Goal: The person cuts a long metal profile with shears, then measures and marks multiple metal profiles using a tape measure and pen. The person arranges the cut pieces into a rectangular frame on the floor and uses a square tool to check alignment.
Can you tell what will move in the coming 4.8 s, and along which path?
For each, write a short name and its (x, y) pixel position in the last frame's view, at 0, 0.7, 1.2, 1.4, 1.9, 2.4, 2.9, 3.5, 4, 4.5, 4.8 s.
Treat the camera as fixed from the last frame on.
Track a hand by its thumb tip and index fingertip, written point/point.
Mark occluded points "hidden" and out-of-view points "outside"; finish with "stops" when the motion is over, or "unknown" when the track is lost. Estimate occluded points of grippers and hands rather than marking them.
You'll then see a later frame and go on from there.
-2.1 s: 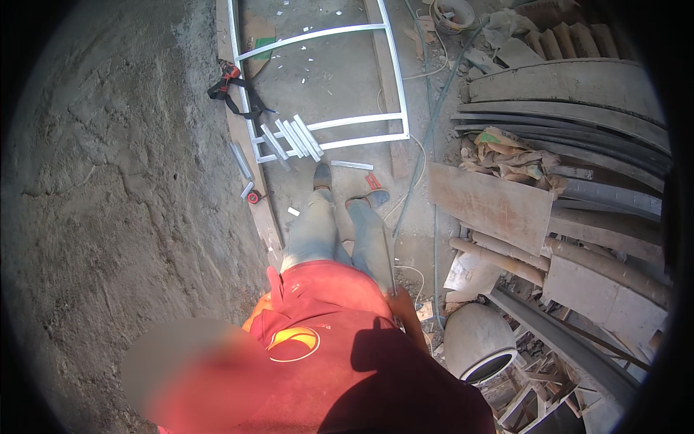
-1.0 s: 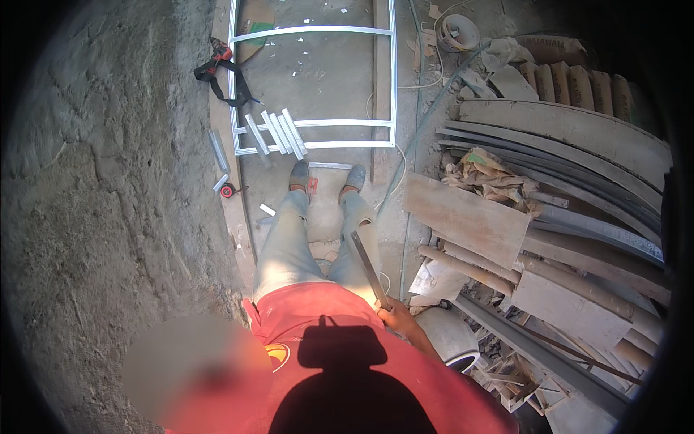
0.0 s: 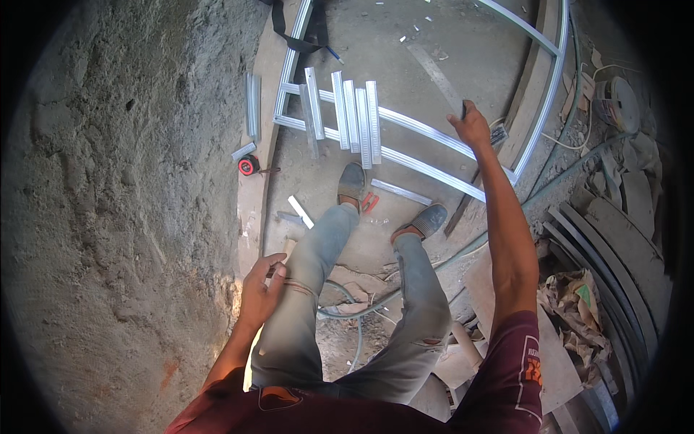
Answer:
steel try square: (442, 85) (411, 85) (457, 114) stops
red and black tape measure: (248, 165) (247, 166) (247, 157) (237, 159) (474, 164) (473, 201) (461, 196) (476, 207) (466, 196) (442, 159) (443, 151)
blue pen: (334, 54) (334, 54) (349, 41) (404, 51) (498, 195) (495, 214) (492, 211) (500, 210) (518, 220) (528, 201) (529, 214)
left hand: (281, 269)/(280, 258) (256, 160)/(238, 159) (253, 152)/(237, 153) (241, 153)/(233, 152) (486, 141)/(479, 151) (467, 214)/(487, 185) (471, 171)/(468, 175) (475, 216)/(501, 198) (468, 196)/(484, 188) (440, 168)/(455, 160) (441, 157)/(452, 150)
right hand: (450, 115)/(464, 102) (386, 66)/(391, 57) (364, 48)/(371, 49) (402, 61)/(406, 64) (480, 181)/(490, 164) (480, 202)/(476, 196) (481, 198)/(472, 193) (483, 200)/(480, 193) (499, 207)/(500, 208) (518, 192)/(515, 194) (530, 209)/(536, 197)

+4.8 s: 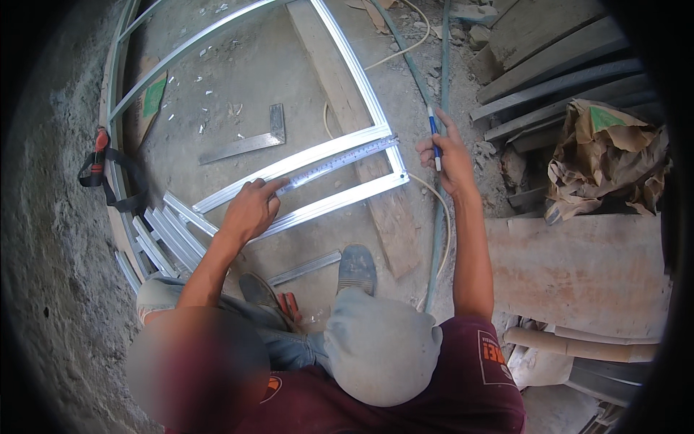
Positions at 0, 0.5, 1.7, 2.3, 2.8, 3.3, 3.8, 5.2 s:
blue pen: (435, 139) (443, 169) (527, 256) (561, 267) (506, 248) (439, 377) (468, 368) (400, 130)
right hand: (437, 136)/(431, 119) (440, 184)/(426, 169) (581, 251)/(567, 184) (570, 302)/(504, 276) (529, 261)/(518, 214) (413, 405)/(417, 431) (458, 399)/(463, 428) (403, 121)/(394, 132)

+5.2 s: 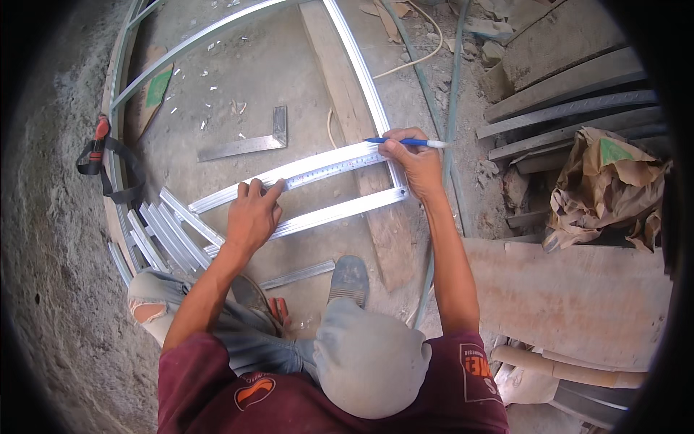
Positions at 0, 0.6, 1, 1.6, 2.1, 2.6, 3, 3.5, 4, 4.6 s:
red and black tape measure: (269, 192) (266, 186) (267, 186) (267, 186) (267, 186) (267, 186) (267, 185) (267, 186) (266, 186) (265, 149)
blue pen: (406, 141) (374, 139) (369, 140) (369, 139) (374, 139) (374, 137) (374, 137) (374, 136) (379, 133) (470, 211)
left hand: (274, 206)/(281, 181) (273, 204)/(281, 177) (274, 203)/(282, 177) (274, 203)/(281, 176) (274, 203)/(282, 177) (274, 202)/(281, 177) (273, 202)/(282, 176) (274, 202)/(282, 176) (273, 203)/(282, 177) (255, 165)/(283, 153)
right hand: (410, 132)/(399, 143) (361, 149)/(362, 144) (358, 150)/(358, 144) (357, 150)/(358, 146) (360, 149)/(362, 145) (359, 150)/(360, 145) (359, 150)/(361, 145) (359, 149)/(361, 145) (365, 143)/(365, 139) (452, 201)/(453, 189)

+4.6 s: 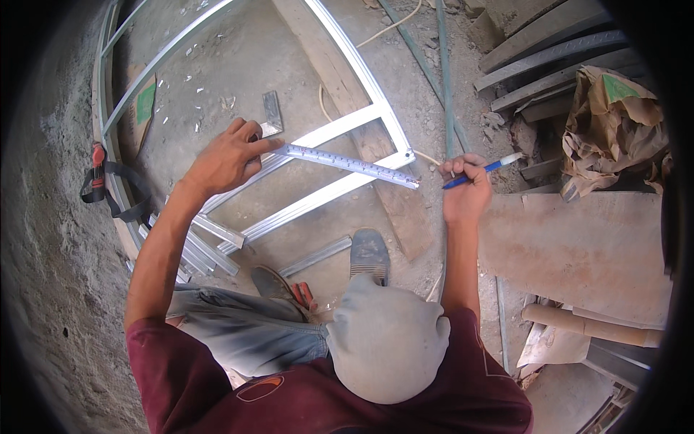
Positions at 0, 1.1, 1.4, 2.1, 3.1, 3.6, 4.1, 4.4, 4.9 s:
red and black tape measure: (258, 141) (307, 66) (310, 64) (312, 66) (310, 68) (311, 65) (313, 62) (328, 55) (335, 54)
blue pen: (481, 170) (400, 191) (401, 188) (400, 189) (399, 190) (399, 187) (405, 192) (416, 189) (422, 185)
left hand: (251, 159)/(277, 142) (291, 78)/(314, 71) (301, 73)/(317, 70) (298, 76)/(319, 70) (301, 79)/(315, 74) (297, 77)/(317, 70) (297, 78)/(320, 69) (313, 68)/(334, 61) (323, 67)/(340, 60)
right hand: (460, 162)/(460, 150) (377, 187)/(376, 192) (378, 185)/(376, 190) (379, 184)/(378, 189) (378, 186)/(378, 190) (378, 183)/(378, 187) (386, 183)/(385, 185) (397, 179)/(396, 179) (403, 175)/(404, 176)

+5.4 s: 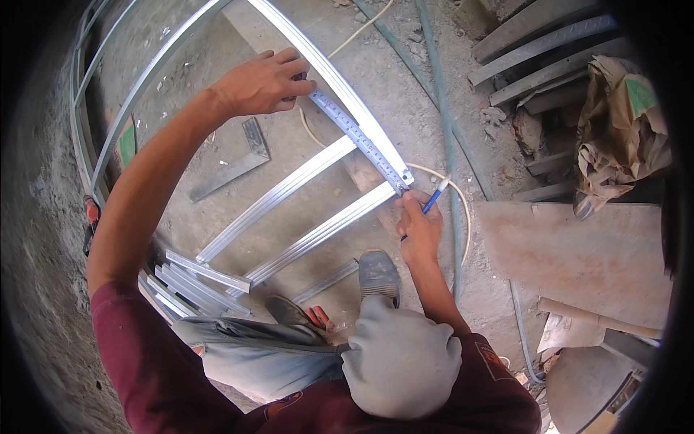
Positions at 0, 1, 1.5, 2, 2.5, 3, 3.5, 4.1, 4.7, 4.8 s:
red and black tape measure: (299, 80) (278, 170) (272, 211) (271, 210) (271, 211) (271, 215) (276, 232) (274, 256) (284, 276) (297, 291)
blue pen: (430, 202) (402, 104) (356, 121) (354, 122) (353, 123) (355, 123) (355, 130) (376, 145) (406, 144) (460, 144)
right hand: (411, 195)/(412, 195) (375, 109)/(375, 107) (349, 142)/(348, 136) (349, 146)/(348, 139) (350, 148)/(348, 140) (349, 147)/(348, 140) (351, 153)/(349, 145) (360, 159)/(355, 155) (387, 152)/(383, 145) (427, 150)/(423, 144)

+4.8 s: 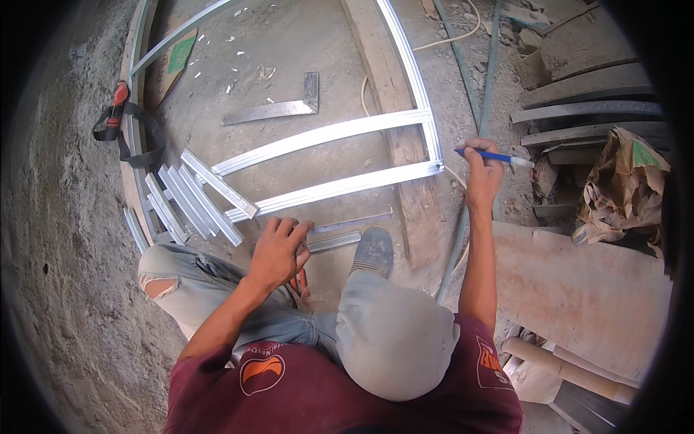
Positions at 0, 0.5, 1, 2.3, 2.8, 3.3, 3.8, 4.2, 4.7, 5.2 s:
red and black tape measure: (295, 241) (311, 235) (304, 228) stops
blue pen: (492, 156) (458, 182) (436, 153) (427, 80) (434, 76) (427, 76) (407, 82) (435, 86) (317, 176) (334, 233)
rectangular metal frame: (222, 5) (222, 5) outside (173, 25) (158, 38) (147, 50) (201, 42) (210, 75) stops
left hand: (303, 248)/(309, 224) (328, 231)/(327, 215) (288, 126)/(288, 110) (143, 205)/(138, 208) (160, 212)/(155, 213) (151, 219)/(146, 217) (148, 222)/(141, 221) (141, 195)/(136, 187) (213, 180)/(207, 205) (254, 289)/(248, 279)
right hand: (464, 151)/(462, 146) (460, 196)/(461, 192) (427, 160)/(437, 159) (424, 89)/(440, 89) (428, 86)/(446, 86) (422, 86)/(439, 85) (399, 94)/(418, 98) (419, 89)/(429, 91) (304, 190)/(313, 192) (338, 240)/(342, 238)

